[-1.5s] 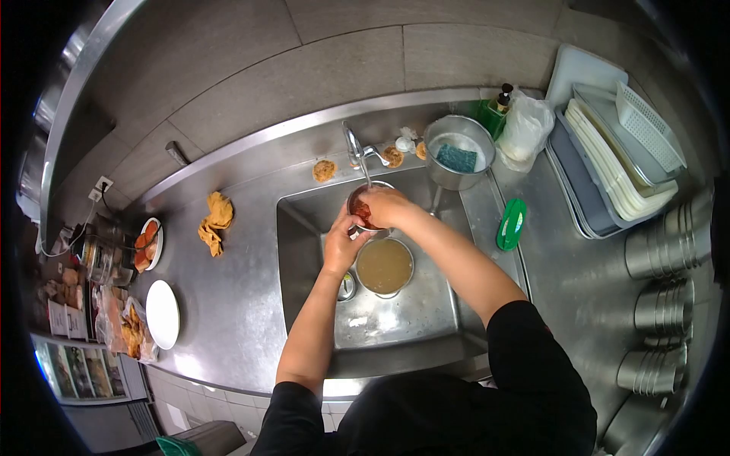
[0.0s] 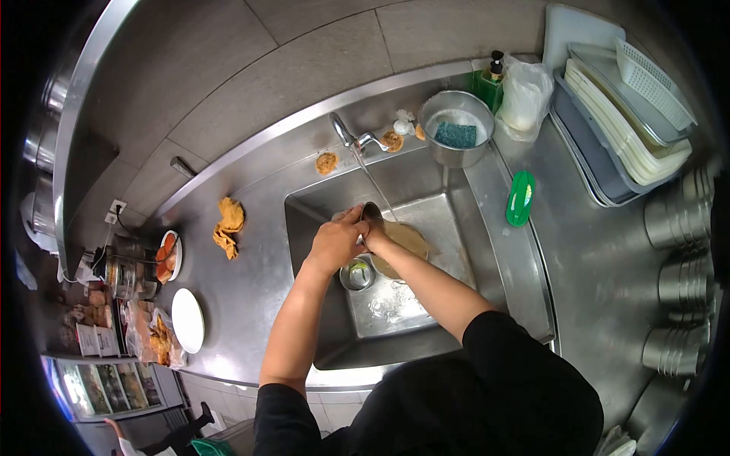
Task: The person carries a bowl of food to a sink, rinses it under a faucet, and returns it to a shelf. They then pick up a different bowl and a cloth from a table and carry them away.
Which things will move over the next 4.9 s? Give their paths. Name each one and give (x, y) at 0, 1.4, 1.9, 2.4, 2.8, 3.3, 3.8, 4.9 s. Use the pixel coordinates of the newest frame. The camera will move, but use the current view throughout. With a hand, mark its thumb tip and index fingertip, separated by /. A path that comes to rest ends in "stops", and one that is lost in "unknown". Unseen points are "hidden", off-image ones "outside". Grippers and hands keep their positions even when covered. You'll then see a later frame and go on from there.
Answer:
small steel bowl of red chopped food: (360, 220) (379, 189) (382, 194) (375, 189) (381, 191) (376, 194) (380, 193) (374, 214)
left hand: (364, 243)/(363, 230) (374, 213)/(365, 203) (379, 220)/(369, 211) (375, 216)/(364, 208) (379, 217)/(368, 209) (375, 219)/(366, 211) (377, 218)/(368, 210) (371, 238)/(361, 226)
right hand: (351, 213)/(350, 204) (376, 180)/(370, 176) (376, 193)/(370, 187) (380, 197)/(370, 197) (382, 206)/(370, 191) (381, 197)/(366, 190) (379, 201)/(373, 195) (363, 221)/(365, 204)

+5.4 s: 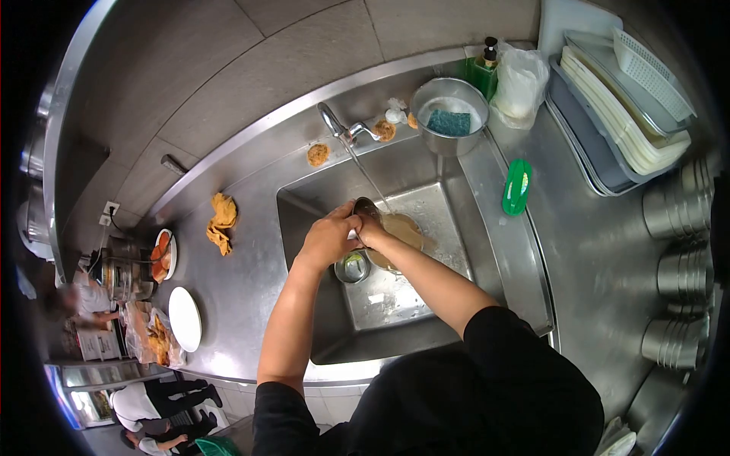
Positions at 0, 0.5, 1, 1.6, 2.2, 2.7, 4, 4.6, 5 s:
small steel bowl of red chopped food: (359, 217) (361, 213) (338, 234) (368, 184) (379, 191) (369, 184) (372, 186) (362, 205) (364, 215)
left hand: (359, 239)/(357, 225) (363, 235)/(364, 219) (353, 240)/(355, 235) (365, 207)/(356, 198) (378, 215)/(368, 205) (367, 209)/(357, 202) (368, 213)/(357, 204) (365, 233)/(353, 224) (363, 245)/(351, 234)
right hand: (346, 214)/(343, 206) (348, 203)/(340, 200) (337, 221)/(327, 218) (358, 163)/(355, 164) (376, 210)/(366, 203) (373, 206)/(364, 203) (365, 202)/(363, 184) (357, 203)/(352, 194) (346, 216)/(357, 201)

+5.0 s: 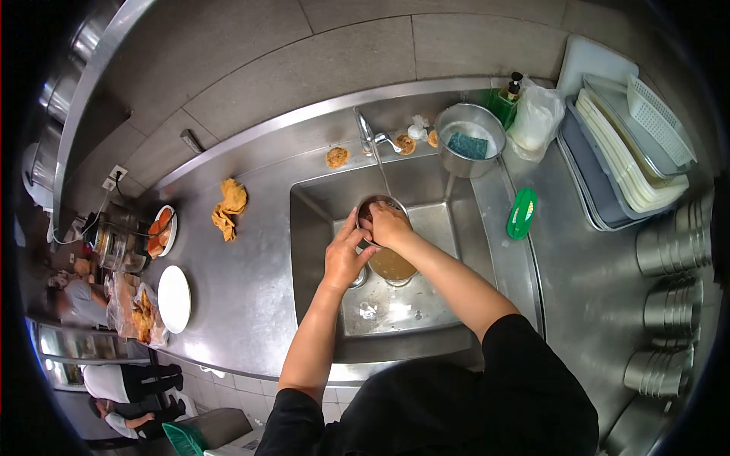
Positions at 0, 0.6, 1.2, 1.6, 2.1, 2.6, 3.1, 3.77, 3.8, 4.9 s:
small steel bowl of red chopped food: (380, 220) (367, 229) (358, 240) (346, 240) (383, 206) (383, 190) (389, 190) (384, 204) (386, 204) (392, 218)
left hand: (376, 247)/(367, 235) (368, 255)/(366, 241) (367, 255)/(371, 243) (367, 254)/(368, 244) (375, 228)/(368, 215) (379, 217)/(370, 207) (365, 218)/(357, 208) (365, 207)/(363, 203) (366, 207)/(364, 203) (369, 216)/(371, 213)
right hand: (361, 218)/(373, 206) (358, 230)/(359, 215) (359, 226)/(345, 226) (359, 228)/(345, 227) (370, 192)/(368, 191) (397, 175)/(401, 167) (406, 180)/(413, 179) (385, 204)/(384, 182) (384, 208)/(379, 186) (383, 218)/(377, 221)

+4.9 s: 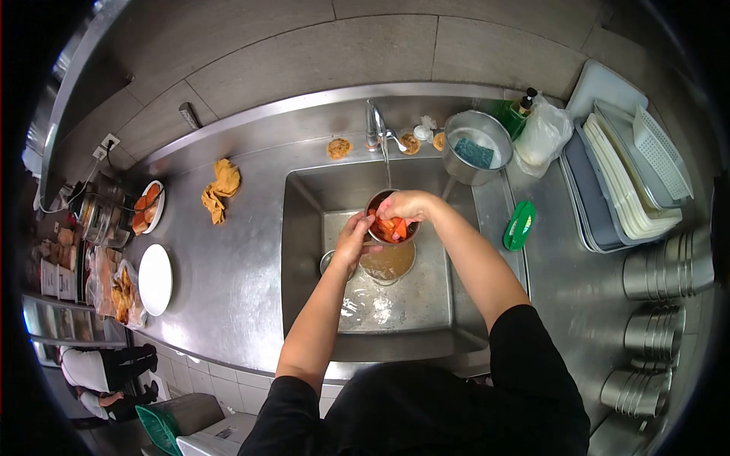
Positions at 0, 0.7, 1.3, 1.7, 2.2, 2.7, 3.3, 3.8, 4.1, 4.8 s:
small steel bowl of red chopped food: (391, 218) (391, 218) (400, 204) (400, 196) (392, 198) (387, 194) (373, 218) (365, 240) (363, 242) (375, 243)
left hand: (369, 214)/(370, 210) (367, 214)/(372, 213) (379, 199)/(374, 198) (377, 192)/(373, 191) (371, 196)/(370, 196) (363, 193)/(361, 194) (354, 220)/(345, 214) (353, 245)/(327, 232) (361, 250)/(327, 234) (386, 257)/(347, 234)
right hand: (382, 216)/(376, 219) (377, 207)/(372, 211) (392, 203)/(387, 193) (394, 211)/(387, 209) (385, 208)/(382, 197) (407, 140)/(409, 141) (408, 194)/(403, 203) (395, 228)/(389, 231) (392, 229)/(384, 227) (405, 229)/(397, 229)

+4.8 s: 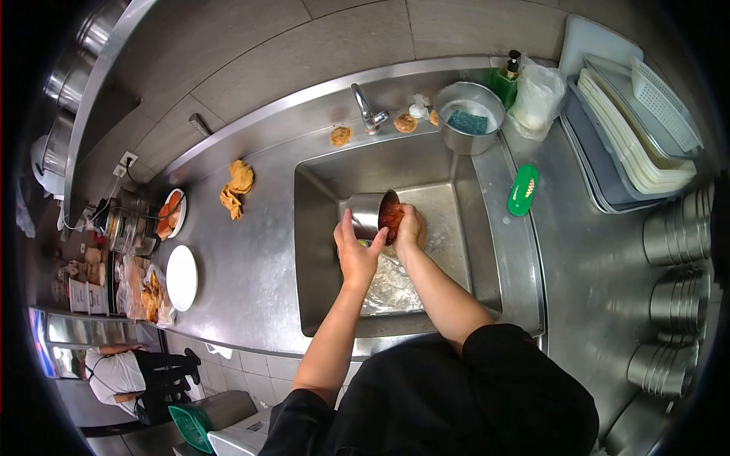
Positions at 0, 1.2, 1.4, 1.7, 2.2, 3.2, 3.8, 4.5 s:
small steel bowl of red chopped food: (375, 217) (377, 227) (381, 230) (389, 233) (385, 241) (381, 247) (365, 258) (366, 258)
left hand: (384, 228)/(345, 209) (359, 235)/(358, 228) (359, 236)/(357, 230) (365, 236)/(364, 231) (361, 246)/(365, 240) (355, 252)/(360, 245) (340, 263)/(348, 256) (340, 262)/(347, 258)
right hand: (406, 202)/(399, 204) (396, 180)/(394, 197) (373, 220)/(370, 218) (382, 245)/(378, 231) (370, 236)/(378, 230) (380, 135)/(376, 125) (373, 152)/(369, 164) (392, 139)/(394, 123)

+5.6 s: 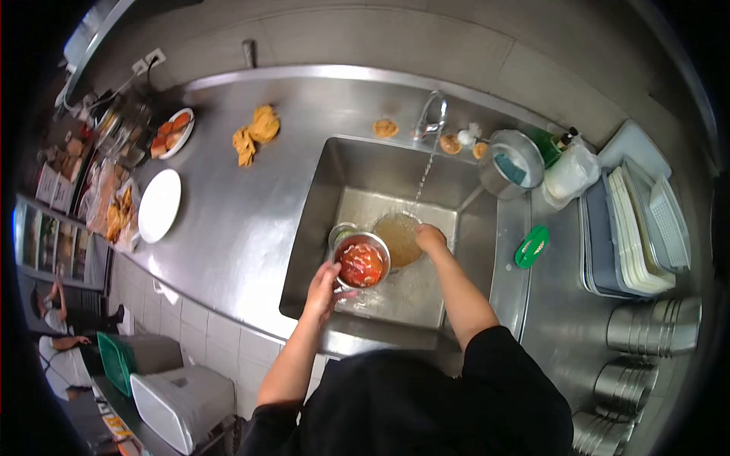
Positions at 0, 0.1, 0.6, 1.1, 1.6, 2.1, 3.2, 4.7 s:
small steel bowl of red chopped food: (360, 261) (352, 265) (280, 308) (190, 375) (158, 383) (125, 357) (91, 307) (91, 327)
left hand: (336, 262)/(341, 257) (328, 267)/(331, 261) (250, 317)/(262, 301) (180, 386)/(187, 375) (153, 395)/(161, 388) (122, 368)/(128, 365) (96, 345)/(95, 344) (92, 348)/(93, 350)
right hand: (418, 231)/(420, 227) (409, 238)/(410, 235) (391, 266)/(393, 268) (233, 316)/(233, 316) (161, 326)/(160, 324) (121, 331)/(124, 330) (87, 300)/(89, 297) (88, 322)/(89, 322)

